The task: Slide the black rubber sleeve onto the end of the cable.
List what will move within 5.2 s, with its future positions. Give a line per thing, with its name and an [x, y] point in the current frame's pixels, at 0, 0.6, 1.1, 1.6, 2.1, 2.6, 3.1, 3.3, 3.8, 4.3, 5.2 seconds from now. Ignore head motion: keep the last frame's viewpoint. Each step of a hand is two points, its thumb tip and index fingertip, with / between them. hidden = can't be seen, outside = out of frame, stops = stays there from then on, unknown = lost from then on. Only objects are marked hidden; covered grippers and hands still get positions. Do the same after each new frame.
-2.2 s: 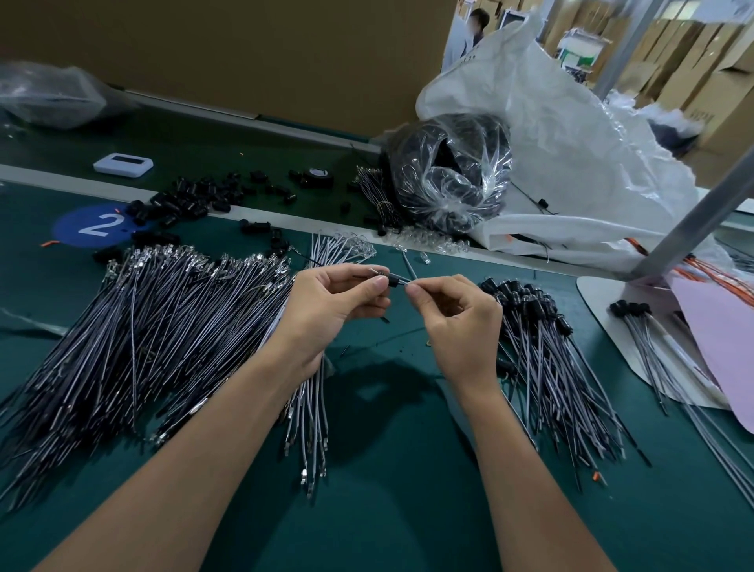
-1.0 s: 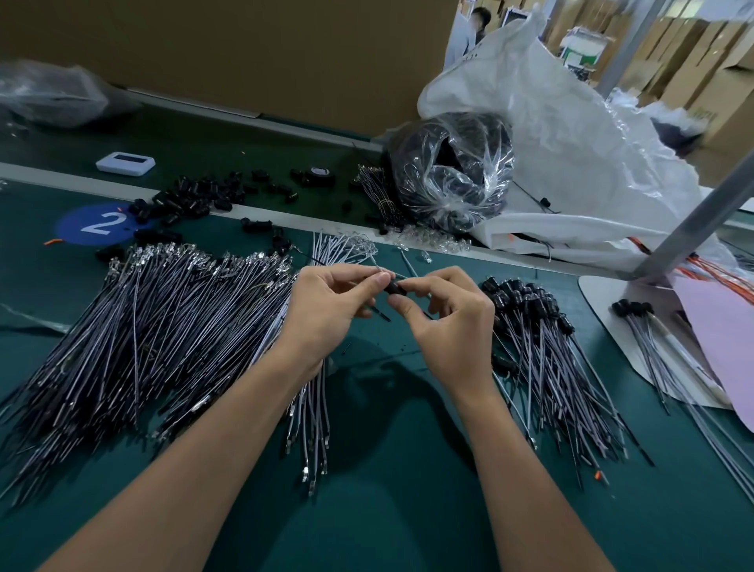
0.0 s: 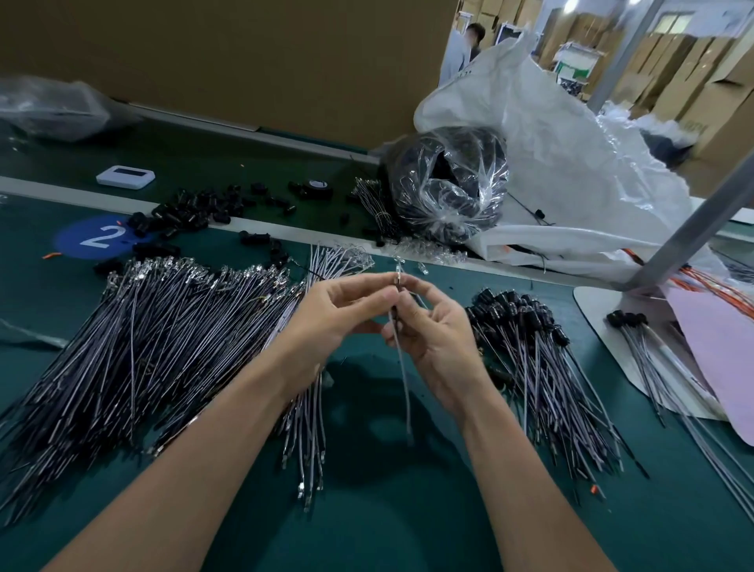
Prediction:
black rubber sleeve: [398, 291] [382, 298] [372, 295] [371, 302] [372, 304] [370, 306] [375, 303] [376, 298] [394, 286] [386, 278] [385, 276]
grey two-wire cable: [402, 360] [391, 346] [388, 347] [391, 350] [392, 352] [394, 353] [391, 345] [391, 337] [397, 327] [390, 324] [384, 320]
left hand: [396, 294]/[410, 283] [385, 292]/[385, 278] [367, 271]/[369, 267] [360, 271]/[364, 259] [359, 275]/[362, 264] [358, 276]/[362, 267] [381, 291]/[380, 286] [374, 283]/[371, 280] [399, 305]/[390, 273] [399, 296]/[399, 272] [397, 292]/[397, 265]
right hand: [398, 296]/[389, 282] [376, 313]/[367, 314] [373, 316]/[368, 316] [371, 319]/[369, 317] [372, 322]/[367, 317] [370, 324]/[365, 319] [371, 315]/[368, 309] [376, 310]/[371, 301] [393, 300]/[387, 299] [390, 301]/[380, 304] [374, 307]/[366, 313]

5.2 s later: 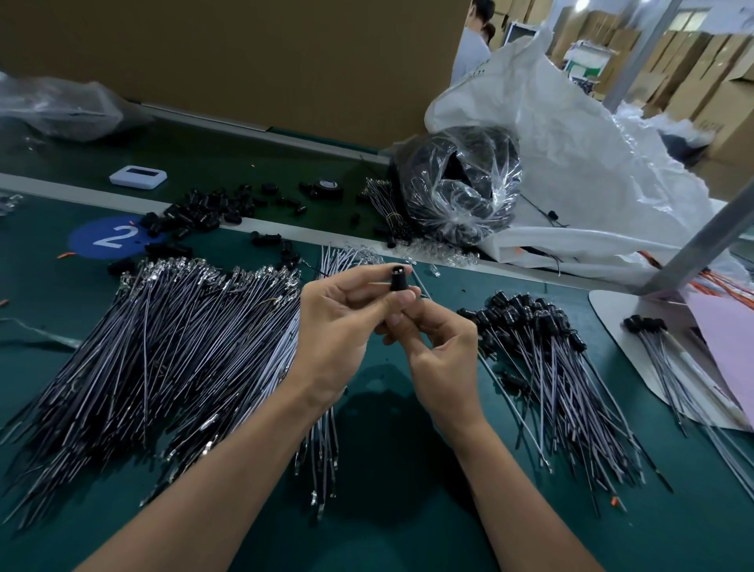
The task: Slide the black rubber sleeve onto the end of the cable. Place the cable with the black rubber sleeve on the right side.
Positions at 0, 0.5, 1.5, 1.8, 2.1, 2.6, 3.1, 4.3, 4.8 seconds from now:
black rubber sleeve: [399, 280] [397, 278] [408, 289] [406, 286] [403, 288] [396, 282] [410, 291] [381, 286] [379, 282]
grey two-wire cable: [398, 324] [395, 324] [408, 329] [408, 328] [407, 328] [402, 322] [394, 343] [345, 374] [358, 370]
left hand: [414, 297]/[412, 269] [411, 297]/[406, 271] [416, 311]/[419, 296] [416, 306]/[419, 294] [413, 306]/[416, 291] [407, 301]/[410, 290] [420, 309]/[424, 290] [390, 289]/[393, 290] [380, 288]/[395, 285]
right hand: [387, 311]/[380, 317] [388, 315]/[382, 323] [394, 316]/[387, 316] [390, 319]/[386, 317] [387, 323]/[382, 318] [395, 312]/[381, 310] [404, 315]/[392, 311] [453, 277]/[438, 248] [441, 261]/[436, 257]

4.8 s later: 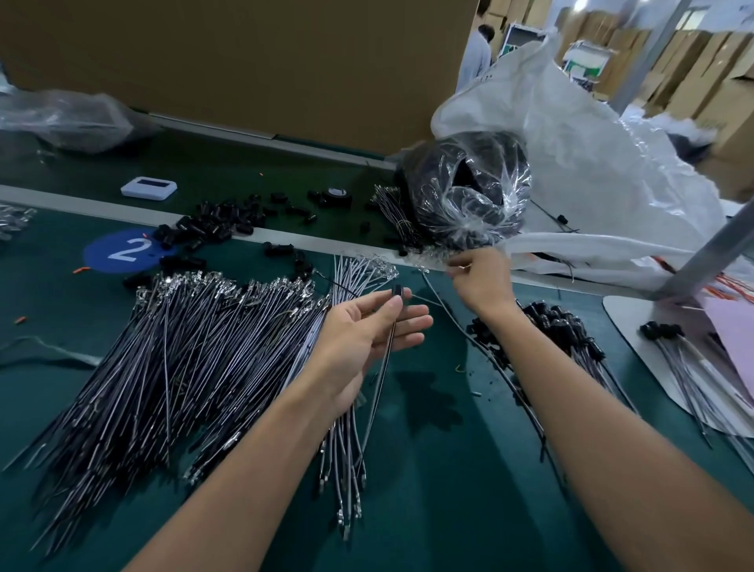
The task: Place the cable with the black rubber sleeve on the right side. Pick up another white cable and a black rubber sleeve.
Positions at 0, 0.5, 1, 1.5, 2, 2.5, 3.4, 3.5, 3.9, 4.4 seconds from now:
black rubber sleeve: [397, 294] [431, 321] [433, 326] [433, 332] [436, 342] [440, 344] [396, 290] [393, 291] [412, 305] [411, 305]
grey two-wire cable: [378, 383] [384, 399] [383, 401] [363, 407] [380, 374] [382, 372] [403, 379] [419, 376] [448, 388] [443, 377]
small clear bulb: [451, 267] [452, 312] [458, 323] [456, 334] [456, 345] [461, 347] [451, 355] [444, 374] stops
left hand: [398, 300]/[413, 296] [436, 349]/[442, 321] [436, 341]/[441, 329] [434, 346]/[440, 330] [433, 354]/[444, 345] [436, 356]/[444, 347] [401, 296]/[417, 302] [396, 292]/[409, 297] [412, 301]/[426, 303] [416, 309]/[424, 307]
right hand: [454, 269]/[450, 265] [445, 303]/[448, 305] [441, 306]/[449, 308] [446, 325]/[442, 323] [443, 333]/[443, 334] [448, 336]/[446, 337] [442, 350]/[435, 340] [432, 331]/[427, 324] [419, 331]/[417, 332] [427, 323]/[427, 328]

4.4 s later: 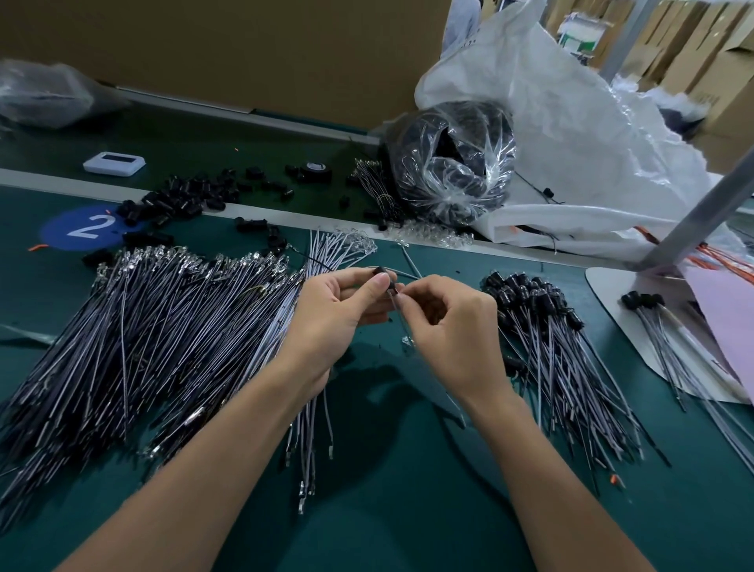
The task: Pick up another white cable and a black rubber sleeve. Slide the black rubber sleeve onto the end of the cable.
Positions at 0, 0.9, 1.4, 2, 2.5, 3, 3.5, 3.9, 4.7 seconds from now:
black rubber sleeve: [383, 276] [393, 281] [391, 268] [398, 273] [406, 277] [411, 274] [415, 270] [366, 239] [370, 266]
grey two-wire cable: [416, 348] [409, 336] [421, 331] [421, 354] [422, 349] [420, 332] [412, 334] [353, 330] [422, 310]
left hand: [387, 280]/[396, 278] [401, 291]/[409, 284] [397, 277]/[405, 269] [403, 282]/[414, 274] [408, 290]/[418, 271] [410, 287]/[420, 258] [419, 286]/[426, 257] [367, 254]/[384, 242] [388, 267]/[379, 272]
right hand: [400, 294]/[400, 299] [411, 296]/[409, 305] [402, 292]/[393, 294] [399, 293]/[393, 303] [400, 297]/[397, 317] [409, 291]/[406, 271] [405, 289]/[394, 279] [407, 308]/[399, 312] [393, 295]/[395, 296]

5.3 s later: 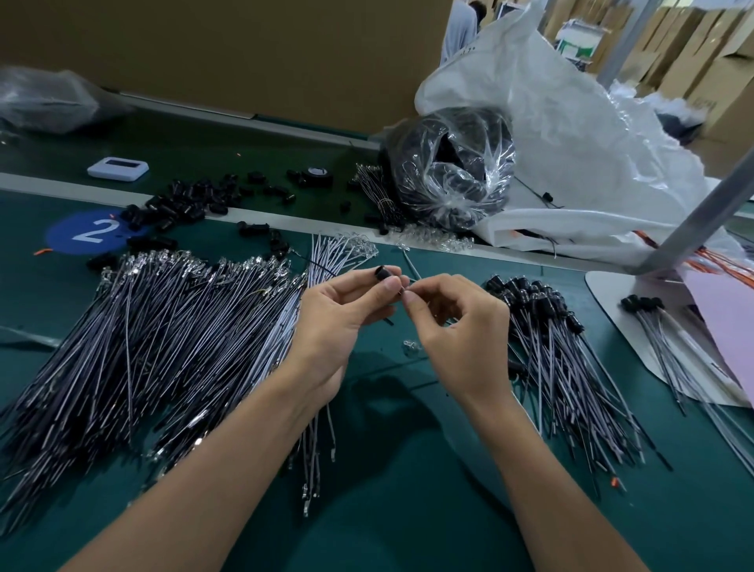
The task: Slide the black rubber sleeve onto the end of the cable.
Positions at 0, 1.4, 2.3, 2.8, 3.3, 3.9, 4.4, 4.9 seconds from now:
black rubber sleeve: [383, 274] [392, 281] [386, 252] [374, 249] [395, 261] [408, 277] [407, 282] [412, 288]
grey two-wire cable: [441, 318] [441, 323] [429, 311] [353, 340] [355, 340] [349, 349] [368, 298] hidden
small clear bulb: [411, 346] [411, 346] [411, 346] [411, 342] [427, 271] [427, 274] [419, 279] [420, 285]
left hand: [399, 285]/[404, 273] [408, 292]/[413, 281] [384, 264]/[401, 250] [375, 263]/[391, 246] [392, 273]/[409, 248] [402, 288]/[417, 260] [401, 291]/[414, 270] [408, 293]/[413, 279]
right hand: [408, 290]/[407, 296] [420, 291]/[413, 296] [409, 289]/[404, 278] [407, 343]/[407, 339] [433, 275]/[429, 272] [428, 276]/[433, 269] [422, 279]/[425, 276] [420, 285]/[423, 283]

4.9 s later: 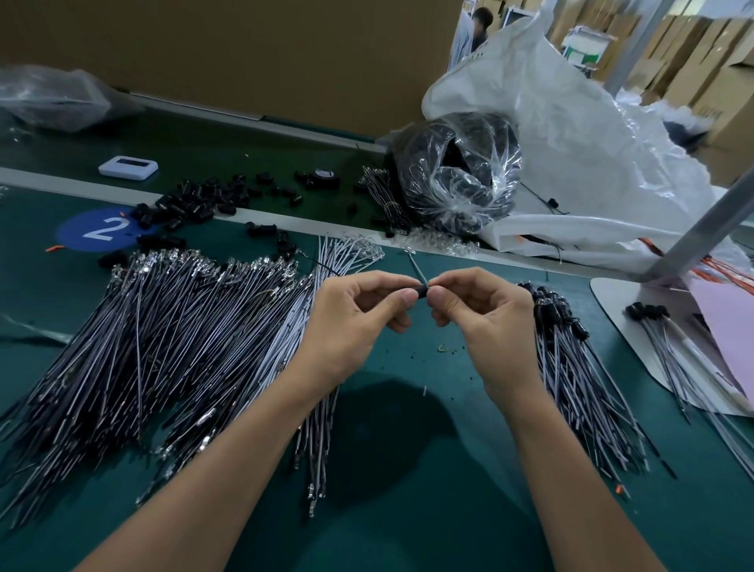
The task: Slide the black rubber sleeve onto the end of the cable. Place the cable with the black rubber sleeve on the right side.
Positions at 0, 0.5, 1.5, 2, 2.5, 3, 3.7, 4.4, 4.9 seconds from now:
black rubber sleeve: [419, 291] [421, 293] [423, 305] [425, 301] [426, 304] [428, 288] [612, 321] hidden hidden
left hand: [415, 296]/[421, 282] [416, 296]/[416, 283] [416, 305]/[425, 299] [416, 303]/[423, 297] [416, 303]/[427, 295] [421, 287]/[429, 282] [302, 226]/[359, 246] [310, 231]/[354, 253] [403, 306]/[439, 287]
right hand: [428, 289]/[430, 287] [429, 295]/[429, 293] [423, 307]/[423, 296] [431, 307]/[433, 305] [429, 309]/[435, 311] [423, 293]/[429, 285] [611, 305]/[605, 304] [410, 310]/[410, 305] [420, 336]/[415, 323]

